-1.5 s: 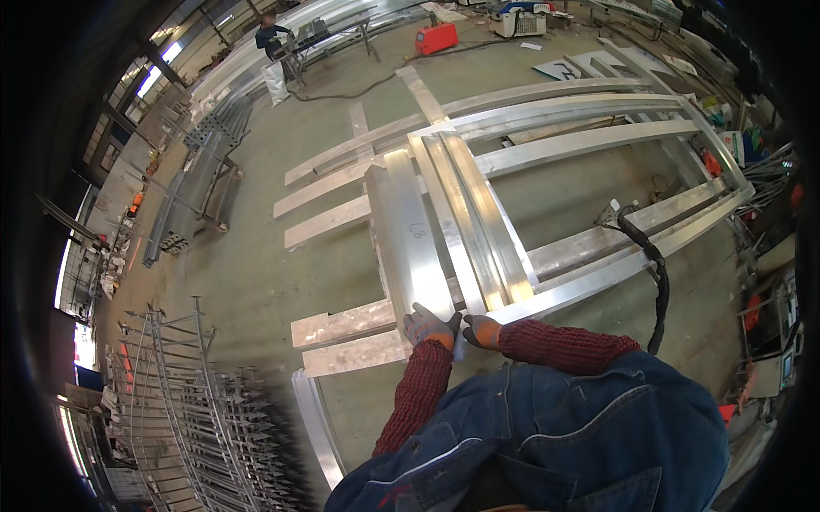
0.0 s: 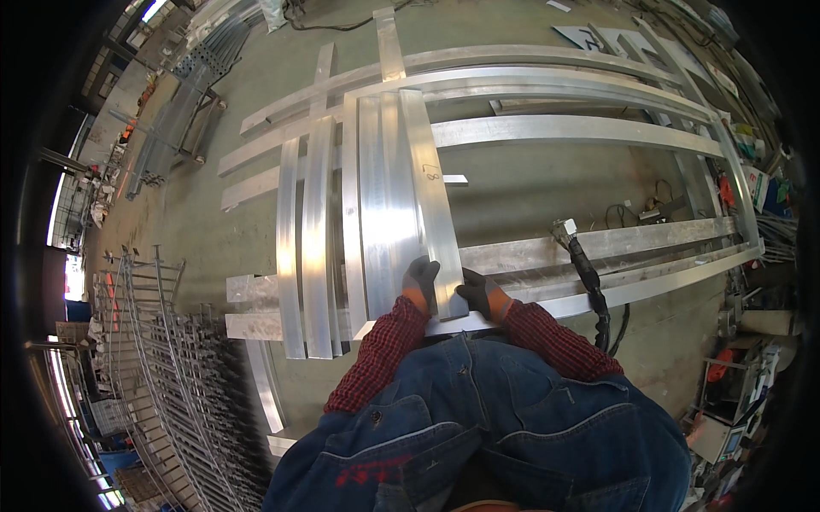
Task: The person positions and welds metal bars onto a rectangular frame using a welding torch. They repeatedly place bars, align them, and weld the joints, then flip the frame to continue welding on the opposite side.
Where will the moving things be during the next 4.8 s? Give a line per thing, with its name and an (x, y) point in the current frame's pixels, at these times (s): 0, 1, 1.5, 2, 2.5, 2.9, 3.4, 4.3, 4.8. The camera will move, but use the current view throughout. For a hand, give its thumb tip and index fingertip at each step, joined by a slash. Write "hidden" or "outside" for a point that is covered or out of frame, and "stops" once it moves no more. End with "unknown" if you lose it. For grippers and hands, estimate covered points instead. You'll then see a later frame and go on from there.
aluminum slat marked 87: (430, 192) (432, 200) (436, 206) (435, 213) (435, 218) (435, 219) (434, 219) (431, 206) (430, 205)
left hand: (436, 265)/(434, 260) (435, 264)/(426, 257) (435, 264)/(425, 264) (435, 270)/(422, 268) (434, 271)/(420, 273) stops
right hand: (458, 289)/(451, 272) (453, 288)/(450, 276) (455, 290)/(454, 277) (453, 293)/(454, 280) (452, 295)/(454, 282) (451, 296)/(453, 283) (451, 295)/(451, 283) (450, 297)/(451, 285) (532, 256)/(533, 245)

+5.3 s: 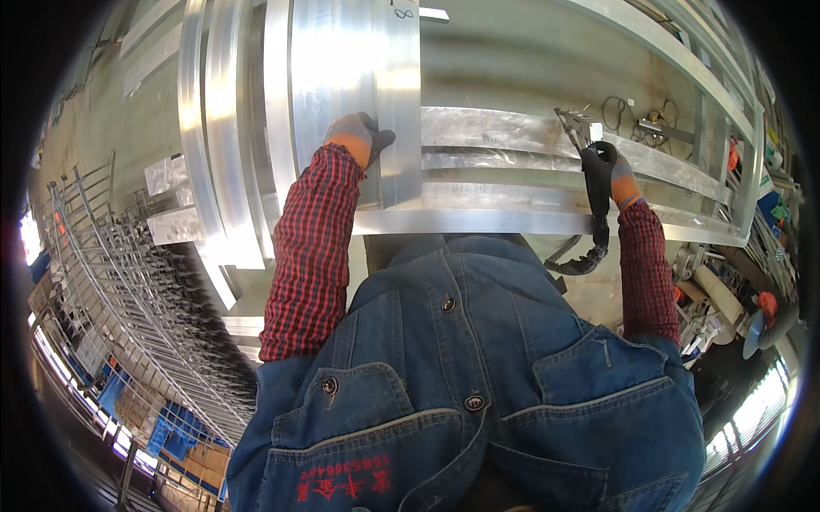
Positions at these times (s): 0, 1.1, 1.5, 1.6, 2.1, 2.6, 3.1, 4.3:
welding torch with black cable: (586, 137) (492, 176) (482, 170) (482, 171) (478, 174) (475, 176) (473, 176) (486, 174)
right hand: (583, 152)/(590, 147) (516, 204)/(504, 187) (504, 189)/(498, 177) (502, 189)/(497, 177) (499, 189)/(498, 180) (496, 195)/(490, 187) (494, 199)/(490, 190) (508, 192)/(504, 184)

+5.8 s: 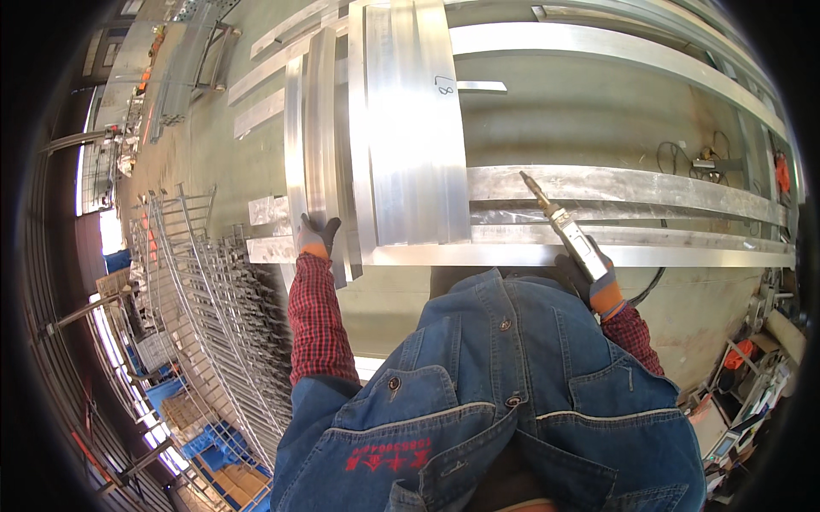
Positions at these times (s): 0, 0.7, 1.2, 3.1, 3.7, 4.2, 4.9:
plain aluminum slat: (323, 147) (322, 157) (325, 156) (428, 104) (425, 109) (496, 92) (489, 104)
plain aluminum slat: hidden hidden hidden (407, 109) (396, 152) (374, 131) (379, 137)
welding torch with black cable: (573, 239) (551, 257) (551, 259) (625, 173) stops
left hand: (340, 220)/(308, 212) (325, 212)/(329, 209) (324, 211)/(341, 210) (443, 188)/(446, 179) (411, 194)/(448, 196) (413, 198)/(374, 191) (478, 181)/(490, 187)
right hand: (560, 261)/(567, 245) (552, 269)/(556, 251) (559, 272)/(554, 251) (527, 196)/(548, 172) (459, 240)/(451, 215) (486, 206)/(514, 183) (504, 198)/(488, 196)

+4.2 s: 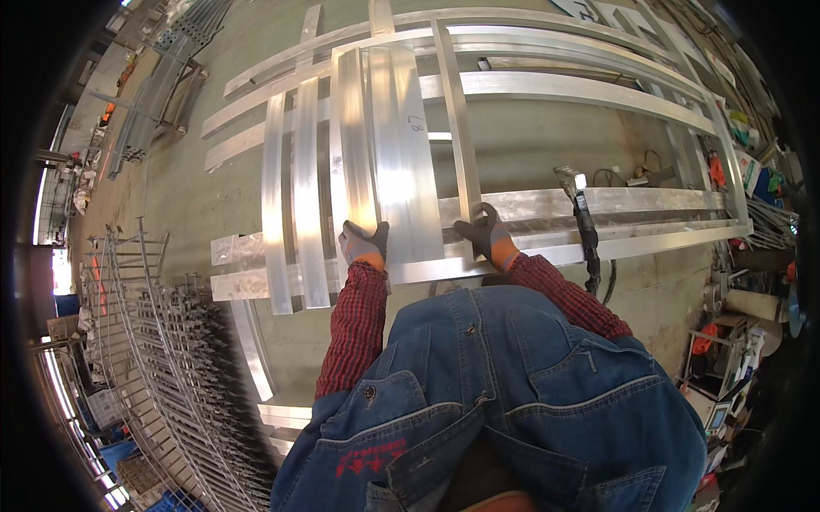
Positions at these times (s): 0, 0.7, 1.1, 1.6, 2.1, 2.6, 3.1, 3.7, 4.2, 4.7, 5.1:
plain aluminum slat: (461, 128) (456, 138) (461, 147) (448, 144) (446, 143) (448, 148) (449, 155) (447, 165) (446, 166) (446, 166) (439, 166)
left hand: (386, 227)/(347, 223) (449, 205)/(458, 211) (461, 217)/(461, 217) (454, 215)/(449, 215) (452, 216)/(446, 216) (452, 211)/(440, 209) (453, 207)/(439, 214) (448, 214)/(433, 220) (445, 215)/(431, 221) (446, 213)/(431, 223) (442, 217)/(424, 220)
right hand: (458, 226)/(477, 208) (473, 216)/(457, 219) (485, 223)/(475, 224) (476, 221)/(470, 221) (474, 220)/(467, 223) (472, 223)/(467, 223) (470, 225)/(468, 228) (467, 229)/(468, 227) (465, 231)/(466, 229) (541, 229)/(539, 226) (570, 221)/(582, 212)

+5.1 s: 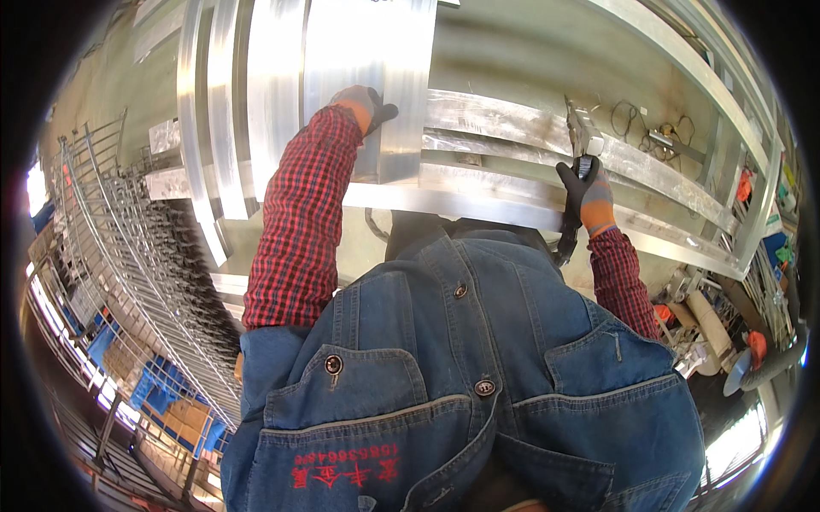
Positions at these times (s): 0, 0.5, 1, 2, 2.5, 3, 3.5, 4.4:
welding torch with black cable: (584, 136) (590, 136) (487, 153) (460, 150) (460, 150) (462, 150) (469, 149) (480, 151)
right hand: (563, 168)/(583, 161) (571, 158)/(574, 155) (520, 174)/(504, 159) (492, 166)/(480, 156) (493, 167)/(477, 154) (494, 168)/(482, 155) (503, 166)/(490, 154) (516, 169)/(506, 156)

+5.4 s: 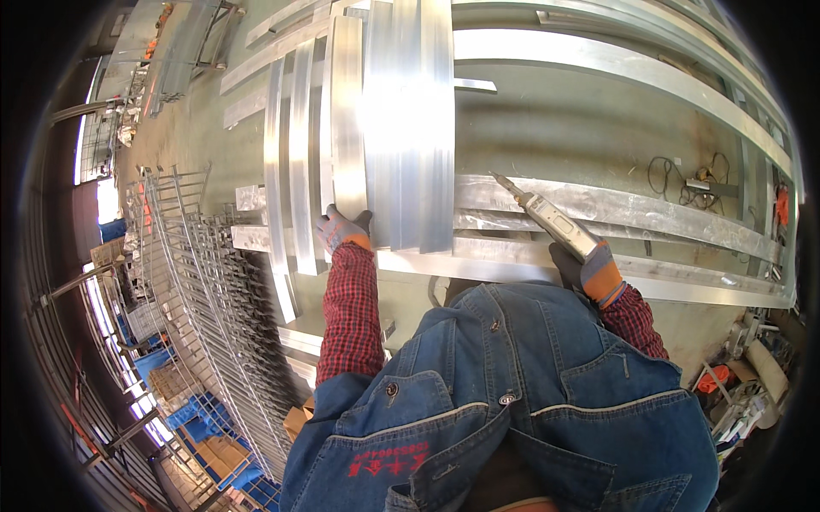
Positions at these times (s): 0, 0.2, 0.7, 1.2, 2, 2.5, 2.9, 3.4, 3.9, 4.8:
plain aluminum slat: (347, 125) (364, 120) (367, 122) (448, 118) (467, 113) (468, 111) (471, 112) (477, 129) stops
welding torch with black cable: (555, 221) (559, 219) (559, 220) (561, 220) (561, 220) (560, 219) (558, 219) (574, 219) stops
left hand: (366, 215)/(334, 210) (384, 217)/(362, 206) (398, 212)/(355, 207) (431, 190)/(426, 189) (456, 168)/(450, 174) (459, 165)/(452, 171) (464, 167)/(457, 171) (466, 164)/(458, 173) (473, 166)/(461, 174) (475, 194)/(453, 191)
right hand: (556, 249)/(557, 233) (558, 247)/(558, 230) (557, 247)/(558, 230) (558, 248)/(560, 227) (561, 248)/(562, 230) (561, 248)/(562, 226) (560, 249)/(562, 228) (560, 241)/(566, 222) stops

